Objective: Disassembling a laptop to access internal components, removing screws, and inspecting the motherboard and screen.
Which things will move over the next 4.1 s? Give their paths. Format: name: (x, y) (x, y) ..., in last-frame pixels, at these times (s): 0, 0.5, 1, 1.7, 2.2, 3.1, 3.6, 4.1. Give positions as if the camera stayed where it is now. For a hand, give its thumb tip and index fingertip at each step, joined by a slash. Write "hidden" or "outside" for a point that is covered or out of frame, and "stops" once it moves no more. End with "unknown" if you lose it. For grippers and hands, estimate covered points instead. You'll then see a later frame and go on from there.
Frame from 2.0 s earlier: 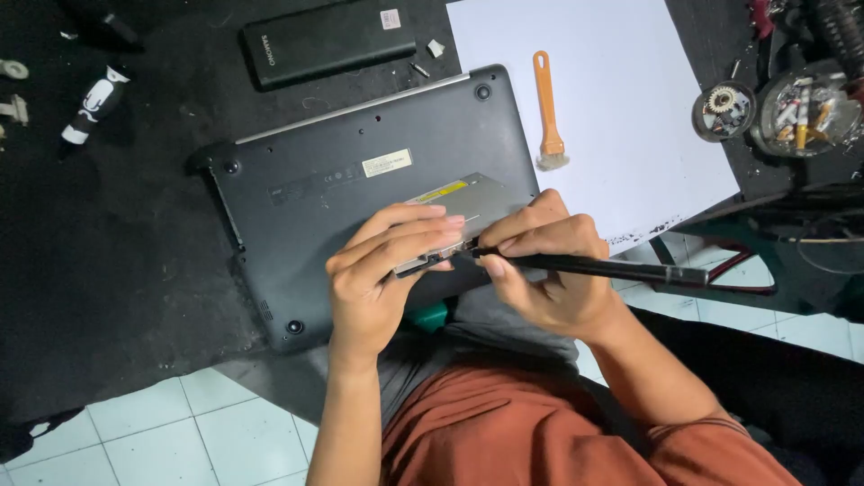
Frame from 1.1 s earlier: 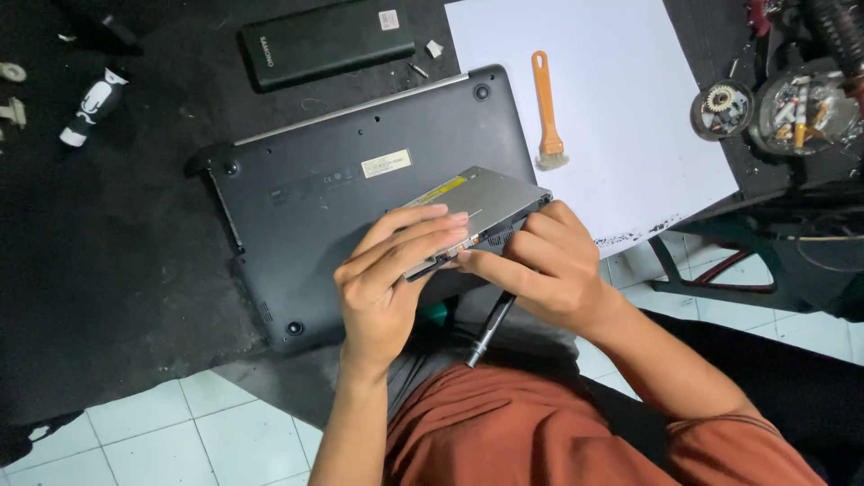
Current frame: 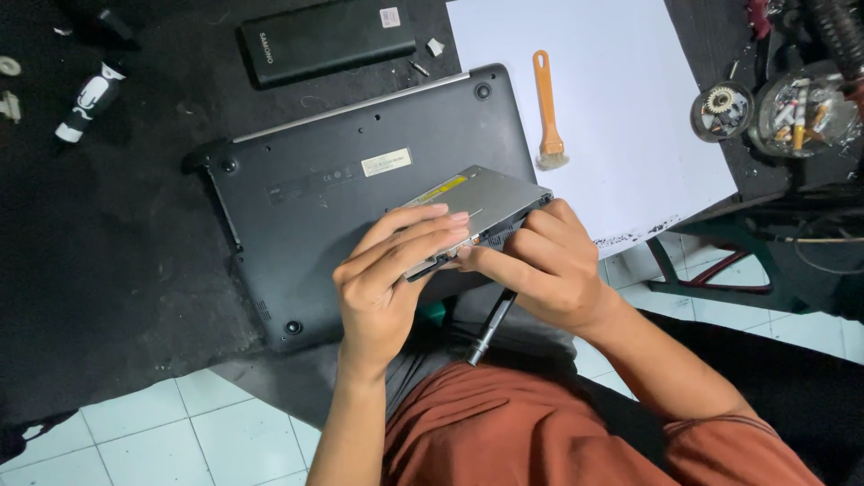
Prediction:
silver optical disc drive: (467, 215) (455, 208) (467, 265) outside outside stops
black precision screwdriver: (498, 312) (580, 236) (597, 263) outside outside (552, 17) stops
left hand: (453, 243)/(461, 228) (409, 236)/(429, 225) (432, 303)/(415, 237) (361, 253)/(372, 232) (365, 247)/(376, 228) (312, 210)/(264, 151) stops
right hand: (462, 251)/(470, 245) (511, 229)/(556, 150) (523, 267)/(528, 240) outside outside (509, 53)/outside (503, 63)/outside (507, 58)/outside

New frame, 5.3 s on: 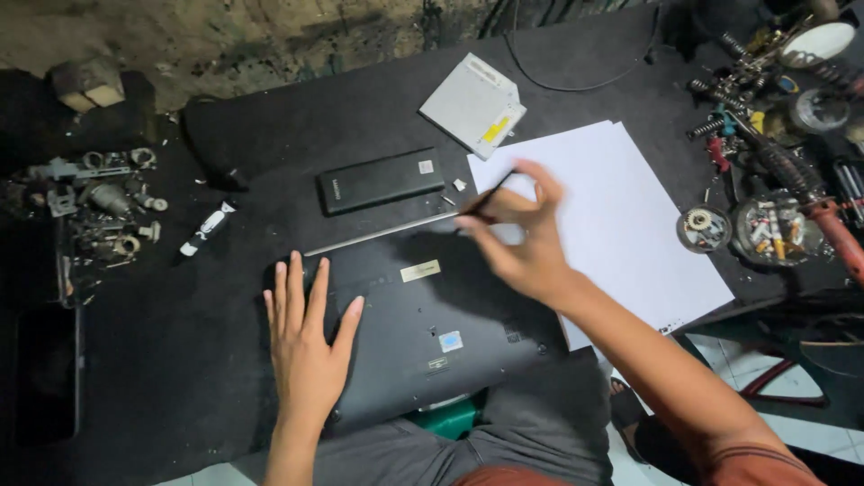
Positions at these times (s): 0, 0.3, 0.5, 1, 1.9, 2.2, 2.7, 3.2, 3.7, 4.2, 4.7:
black precision screwdriver: (486, 196) (428, 200) (422, 202) (432, 188) (425, 197) (420, 199) (413, 214) (321, 210) (322, 227) (314, 222) (313, 227)
left hand: (359, 307)/(325, 260) (357, 307)/(324, 260) (357, 307)/(325, 261) (358, 307)/(324, 260) (357, 307)/(324, 260) (354, 307)/(334, 263) (370, 320)/(332, 269) (368, 317)/(333, 276) stops
right hand: (464, 223)/(515, 169) (415, 219)/(437, 171) (410, 221)/(427, 175) (424, 212)/(442, 160) (416, 218)/(434, 169) (406, 223)/(423, 168) (406, 230)/(416, 181) (320, 236)/(320, 172) (312, 256)/(303, 195) (316, 245)/(308, 187) (319, 249)/(300, 200)

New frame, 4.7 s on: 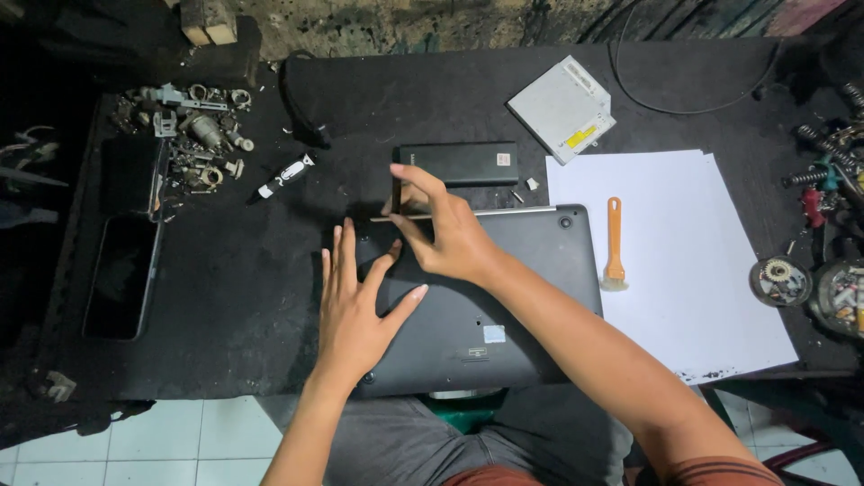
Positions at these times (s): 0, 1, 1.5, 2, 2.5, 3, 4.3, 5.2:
black precision screwdriver: (396, 194) (349, 195) (347, 197) (343, 199) (340, 205) (348, 189) (329, 294) (348, 378)
left hand: (425, 293)/(398, 250) (423, 293)/(394, 258) (423, 294)/(395, 259) (422, 292)/(393, 257) (356, 360)/(341, 245) (366, 356)/(347, 234) (361, 354)/(351, 236) (358, 353)/(350, 233)
right hand: (394, 217)/(392, 166) (342, 221)/(344, 160) (344, 220)/(339, 167) (348, 219)/(334, 169) (345, 225)/(334, 172) (341, 206)/(363, 153) (335, 310)/(317, 274) (356, 387)/(344, 362)

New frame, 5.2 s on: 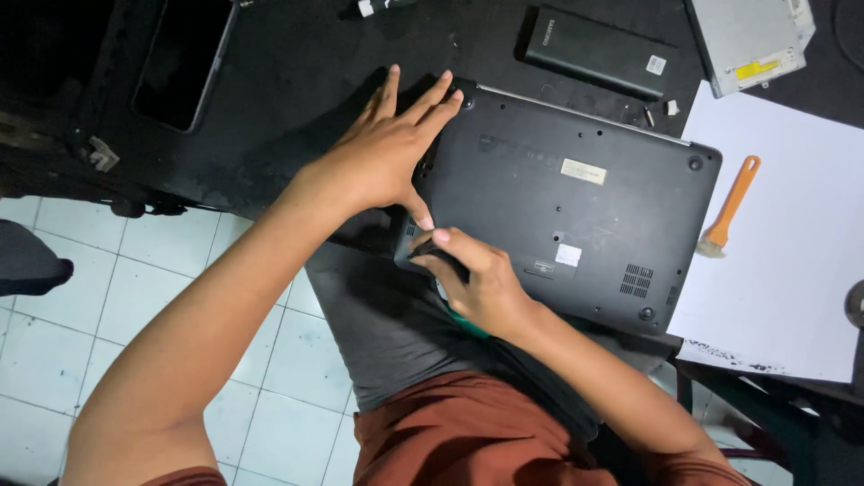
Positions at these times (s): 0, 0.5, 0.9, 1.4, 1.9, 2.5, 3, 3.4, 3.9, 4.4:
black precision screwdriver: (427, 248) (402, 276) (534, 279) (554, 297) (545, 309) (642, 243) (599, 243) (586, 240) (592, 245) (686, 325)
left hand: (424, 231)/(458, 94) (424, 231)/(462, 92) (427, 233)/(462, 91) (427, 235)/(460, 93) (429, 233)/(461, 94) (431, 228)/(464, 91) (434, 226)/(466, 88) (439, 223)/(463, 90) stops
right hand: (423, 262)/(439, 229) (387, 291)/(409, 261) (508, 277)/(571, 284) (528, 299)/(577, 309) (519, 302)/(545, 298) (604, 245)/(701, 246) (568, 239)/(612, 236) (573, 249)/(585, 250) (596, 252)/(585, 237) (653, 328)/(739, 342)

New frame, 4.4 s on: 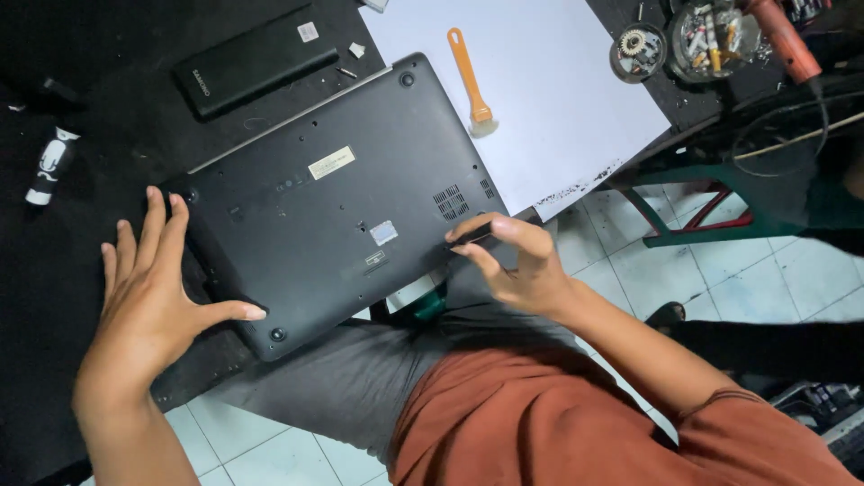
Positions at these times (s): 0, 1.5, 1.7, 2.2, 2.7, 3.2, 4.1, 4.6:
black precision screwdriver: (471, 235) (526, 144) (500, 153) (507, 150) (506, 144) (501, 148) (535, 139) (533, 191)
left hand: (260, 309)/(174, 196) (133, 316)/(108, 301) outside outside outside outside unknown
right hand: (468, 249)/(495, 226) (499, 167)/(562, 126) (486, 164)/(525, 141) (501, 160)/(535, 135) (487, 159)/(534, 128) (498, 159)/(525, 130) (509, 160)/(575, 119) (516, 209)/(568, 165)

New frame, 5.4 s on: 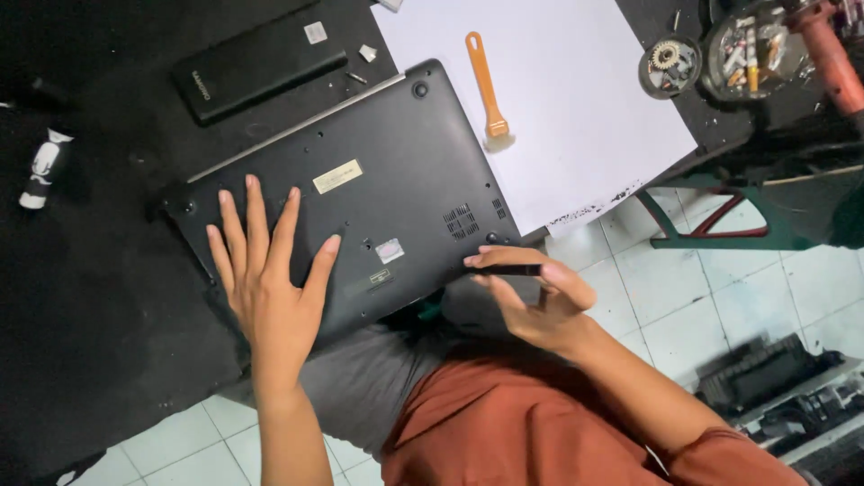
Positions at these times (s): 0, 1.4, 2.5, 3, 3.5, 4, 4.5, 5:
black precision screwdriver: (508, 270) (468, 290) (511, 227) (597, 217) (568, 108) stops
dark gray laptop bottom cover: (344, 216) (344, 216) (344, 216) (319, 226) outside outside outside outside
left hand: (334, 238)/(297, 189) (322, 245)/(301, 206) (219, 283)/(214, 272) (157, 316)/(119, 281) outside outside outside outside
right hand: (485, 274)/(544, 274) (451, 294)/(463, 288) (499, 241)/(504, 184) (555, 208)/(552, 190) (578, 84)/(571, 87) stops

